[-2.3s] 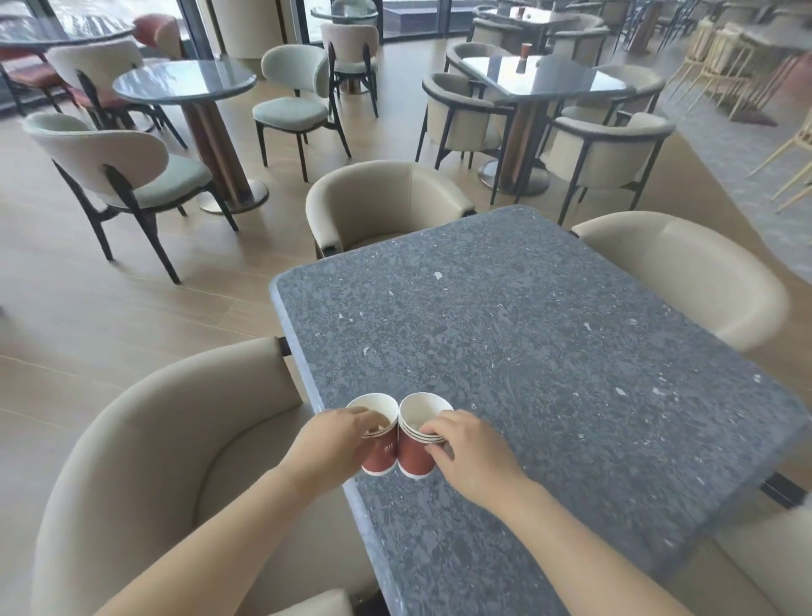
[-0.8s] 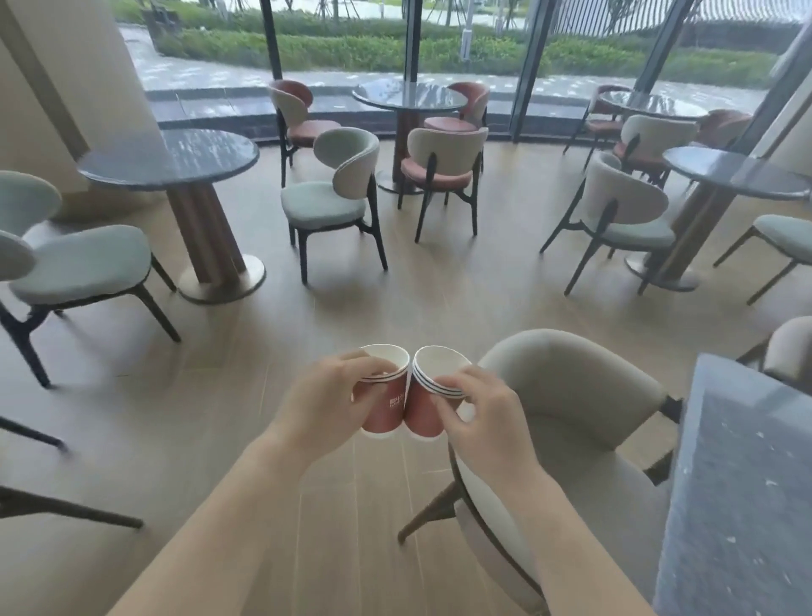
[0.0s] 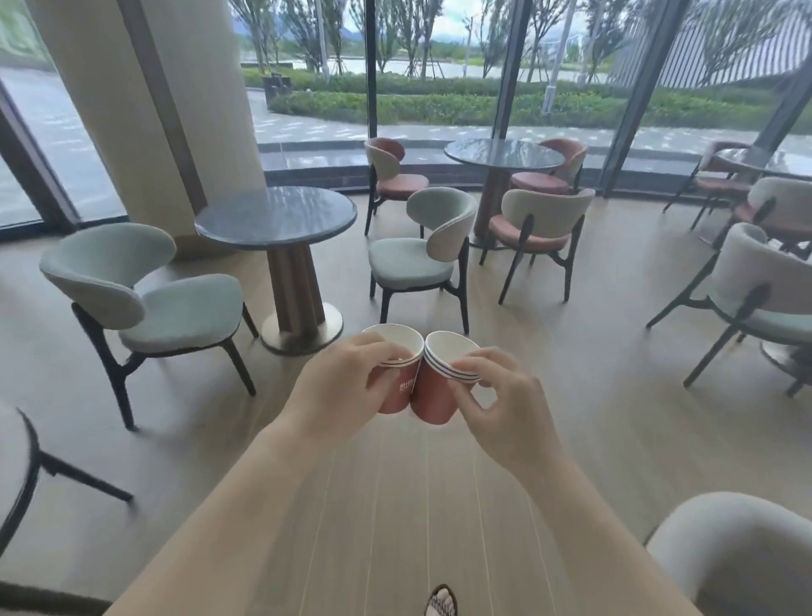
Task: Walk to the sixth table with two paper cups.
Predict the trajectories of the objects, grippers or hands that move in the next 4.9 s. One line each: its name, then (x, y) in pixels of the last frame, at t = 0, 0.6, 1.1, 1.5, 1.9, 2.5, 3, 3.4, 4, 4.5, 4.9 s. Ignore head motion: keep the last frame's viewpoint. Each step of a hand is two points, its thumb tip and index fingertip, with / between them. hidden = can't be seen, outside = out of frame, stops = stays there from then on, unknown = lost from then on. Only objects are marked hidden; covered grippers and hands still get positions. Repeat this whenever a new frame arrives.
stack of red paper cups: (396, 367) (538, 226) (618, 207) (697, 194) outside outside outside outside outside outside outside
stack of red paper cups: (443, 375) (565, 251) (644, 232) (722, 223) outside outside outside outside outside outside outside
left hand: (393, 370)/(412, 357) (538, 231)/(550, 224) (617, 211)/(631, 199) (692, 199)/(707, 195) outside outside outside outside outside outside outside
right hand: (452, 380)/(447, 364) (573, 246)/(573, 238) (643, 224)/(642, 221) (720, 213)/(720, 208) outside outside outside outside outside outside outside

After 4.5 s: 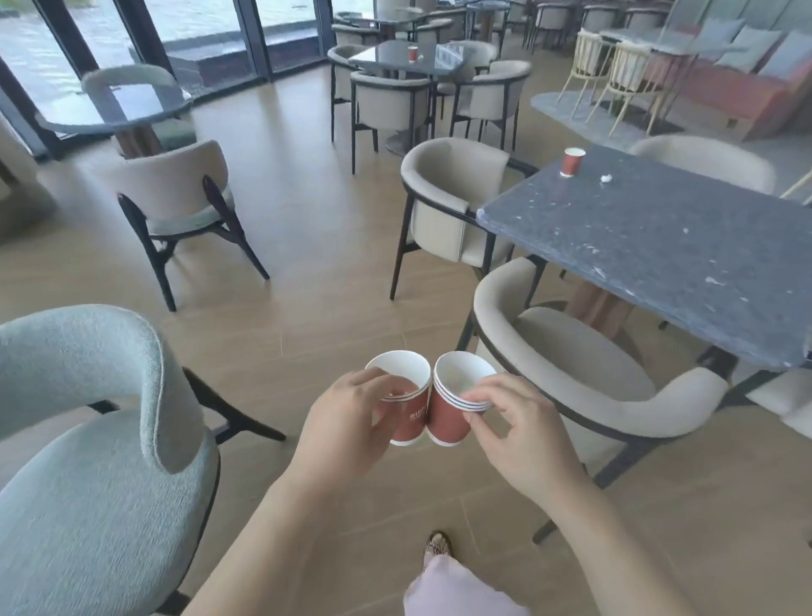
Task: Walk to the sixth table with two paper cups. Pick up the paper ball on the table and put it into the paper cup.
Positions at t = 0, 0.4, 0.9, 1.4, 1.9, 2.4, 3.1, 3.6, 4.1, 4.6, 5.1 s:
stack of red paper cups: (403, 395) (437, 240) (443, 166) (479, 136) (548, 130) (573, 124) (582, 131) (581, 143) (579, 162) stops
stack of red paper cups: (457, 396) (470, 266) (469, 193) (499, 164) (561, 161) (585, 157) (585, 174) (585, 168) (582, 189) stops
crumpled white paper ball: (605, 179) (605, 179) (605, 179) (605, 179) (605, 179) (605, 179) (605, 179) (605, 179) (605, 179) (606, 190) (587, 163)
left hand: (392, 406)/(412, 397) (430, 247)/(445, 242) (436, 167)/(447, 164) (470, 139)/(481, 138) (539, 134)/(548, 135) (564, 128)/(573, 127) (573, 133)/(581, 133) (585, 140)/(589, 140) (589, 151)/(584, 159) (589, 151)/(586, 159) (578, 148)/(581, 150)
right hand: (472, 414)/(465, 402) (477, 263)/(470, 249) (471, 184)/(470, 176) (497, 155)/(494, 148) (560, 150)/(560, 144) (583, 147)/(583, 144) (584, 162)/(582, 160) (590, 152)/(591, 152) (607, 166)/(606, 166) (603, 177)/(603, 175) (583, 149)/(588, 145)

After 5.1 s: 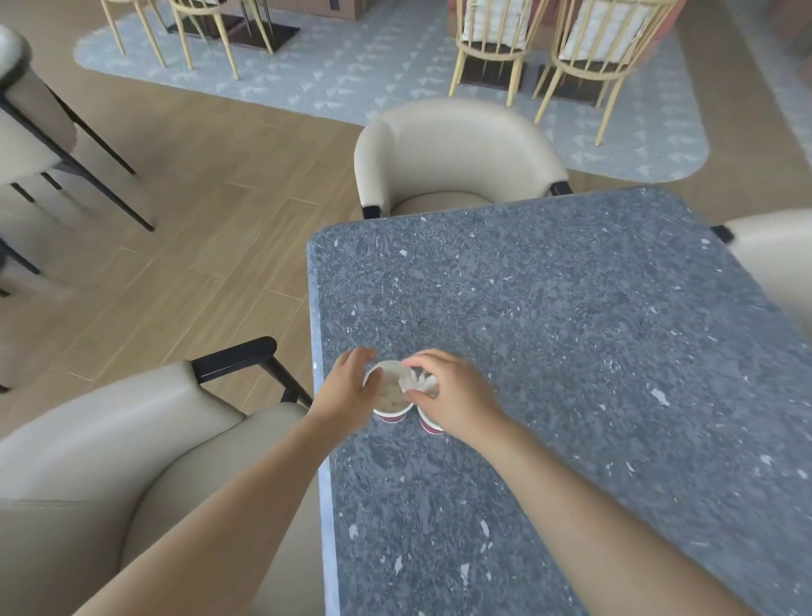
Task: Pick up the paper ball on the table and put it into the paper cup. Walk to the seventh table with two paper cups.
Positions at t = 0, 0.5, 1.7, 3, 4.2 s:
stack of red paper cups: (390, 391) (391, 390) (413, 554) hidden hidden
stack of red paper cups: (430, 417) (439, 400) (489, 439) hidden hidden
left hand: (376, 367)/(374, 349) (408, 410)/(402, 396) (421, 549)/(446, 505) unknown
right hand: (406, 392)/(404, 365) (435, 432)/(434, 407) (523, 575)/(509, 538) unknown

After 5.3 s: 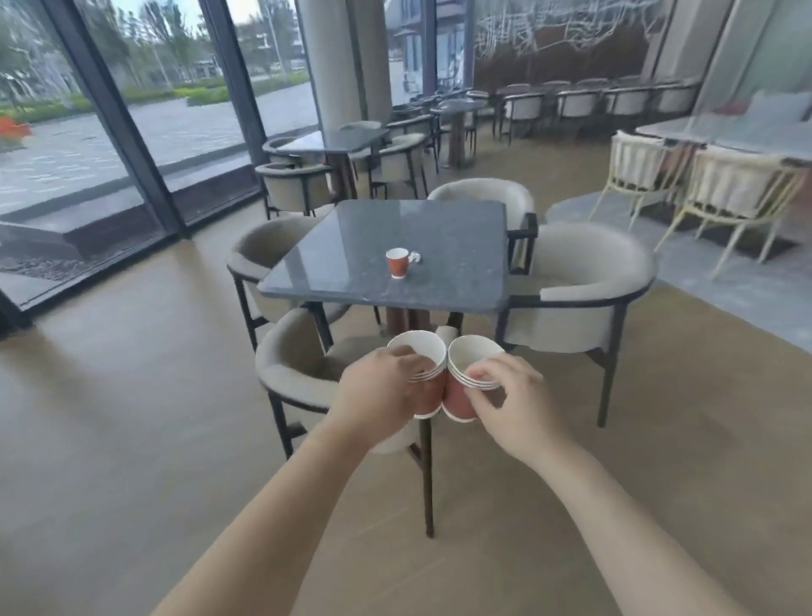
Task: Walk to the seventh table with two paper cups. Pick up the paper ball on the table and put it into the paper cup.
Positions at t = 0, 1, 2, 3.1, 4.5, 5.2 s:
stack of red paper cups: (422, 372) (506, 190) (458, 214) (427, 262) (438, 262) (438, 262)
stack of red paper cups: (469, 376) (535, 177) (479, 196) (443, 237) (443, 238) (449, 235)
red paper cup: (397, 263) (397, 263) (397, 263) (397, 263) (401, 239) (426, 227)
crumpled white paper ball: (415, 258) (415, 258) (415, 258) (415, 258) (420, 246) (445, 257)
left hand: (420, 384)/(435, 370) (506, 182)/(516, 175) (467, 200)/(468, 199) (432, 241)/(426, 242) (407, 256)/(389, 248) (429, 255)/(413, 246)
right hand: (471, 388)/(466, 387) (538, 184)/(535, 181) (481, 200)/(481, 199) (441, 231)/(438, 232) (421, 237)/(418, 237) (442, 238)/(434, 237)

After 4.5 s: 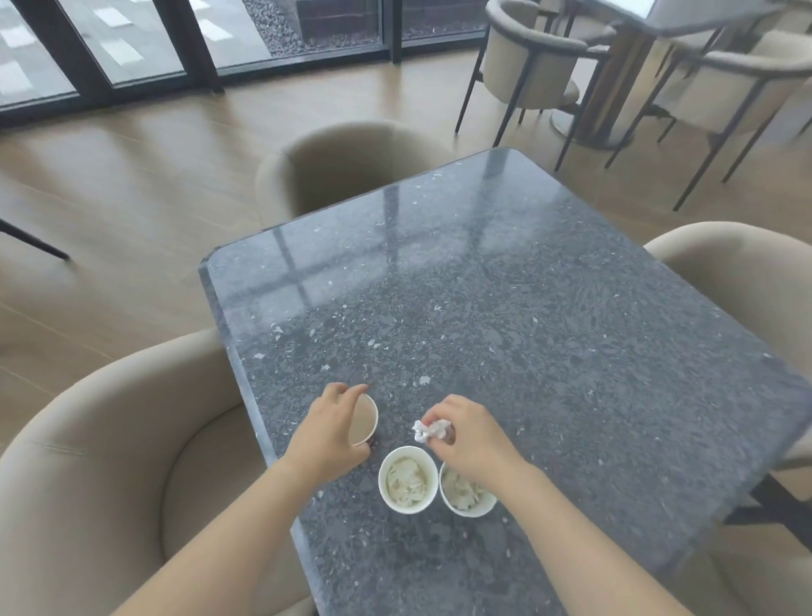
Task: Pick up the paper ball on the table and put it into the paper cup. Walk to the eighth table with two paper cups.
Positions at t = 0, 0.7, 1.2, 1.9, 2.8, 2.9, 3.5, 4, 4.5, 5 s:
stack of red paper cups: (409, 480) (409, 480) (409, 480) (409, 480) (461, 447) (434, 425) (407, 462) (443, 488) outside hidden
stack of red paper cups: (467, 490) (489, 499) (506, 505) (508, 505) (531, 493) (521, 490) (472, 490) (507, 527) outside hidden
red paper cup: (360, 418) (390, 491) (415, 511) (460, 589) (460, 589) (460, 589) (460, 589) hidden hidden hidden
crumpled white paper ball: (431, 431) (445, 515) (445, 515) (445, 515) hidden hidden hidden hidden hidden hidden
left hand: (367, 442)/(364, 382) (398, 498)/(399, 431) (416, 501)/(422, 436) (428, 479)/(450, 446) (466, 489)/(473, 480) (431, 473)/(441, 461) (410, 507)/(417, 498) (453, 520)/(464, 505) outside unknown
right hand: (428, 435)/(421, 429) (452, 501)/(436, 480) (503, 515)/(487, 498) (509, 522)/(497, 505) (537, 520)/(533, 513) (529, 512)/(527, 505) (483, 506)/(477, 498) (514, 541)/(505, 527) outside unknown

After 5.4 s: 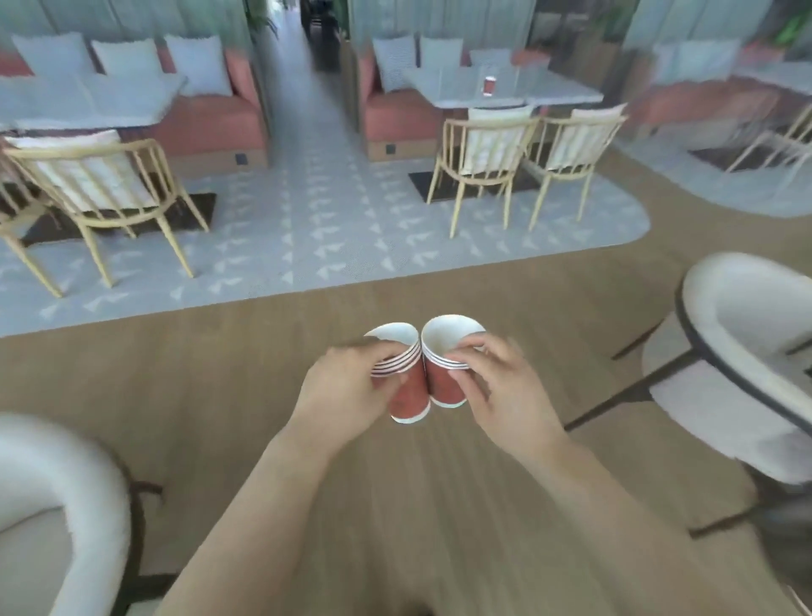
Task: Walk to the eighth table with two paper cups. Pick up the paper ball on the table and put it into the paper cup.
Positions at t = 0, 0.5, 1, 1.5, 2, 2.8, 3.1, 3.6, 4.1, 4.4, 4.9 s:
stack of red paper cups: (400, 371) (516, 214) (515, 158) (531, 119) (540, 95) (557, 65) (540, 59) (517, 53) (492, 55) (484, 70) (483, 71)
stack of red paper cups: (450, 359) (550, 214) (539, 162) (548, 121) (555, 95) (567, 68) (549, 62) (525, 53) (499, 54) (491, 72) (491, 71)
left hand: (398, 375)/(412, 358) (514, 219)/(526, 205) (515, 163)/(521, 148) (531, 122)/(535, 119) (540, 97)/(544, 94) (558, 68)/(558, 65) (539, 63)/(540, 59) (515, 57)/(517, 51) (492, 59)/(492, 57) (484, 71)/(483, 72) (486, 72)/(483, 72)
right hand: (460, 370)/(449, 356) (561, 225)/(554, 211) (544, 173)/(542, 165) (551, 128)/(549, 122) (557, 98)/(555, 96) (566, 71)/(565, 71) (548, 67)/(548, 67) (526, 56)/(526, 56) (502, 60)/(501, 58) (495, 75)/(494, 74) (492, 70)/(491, 69)

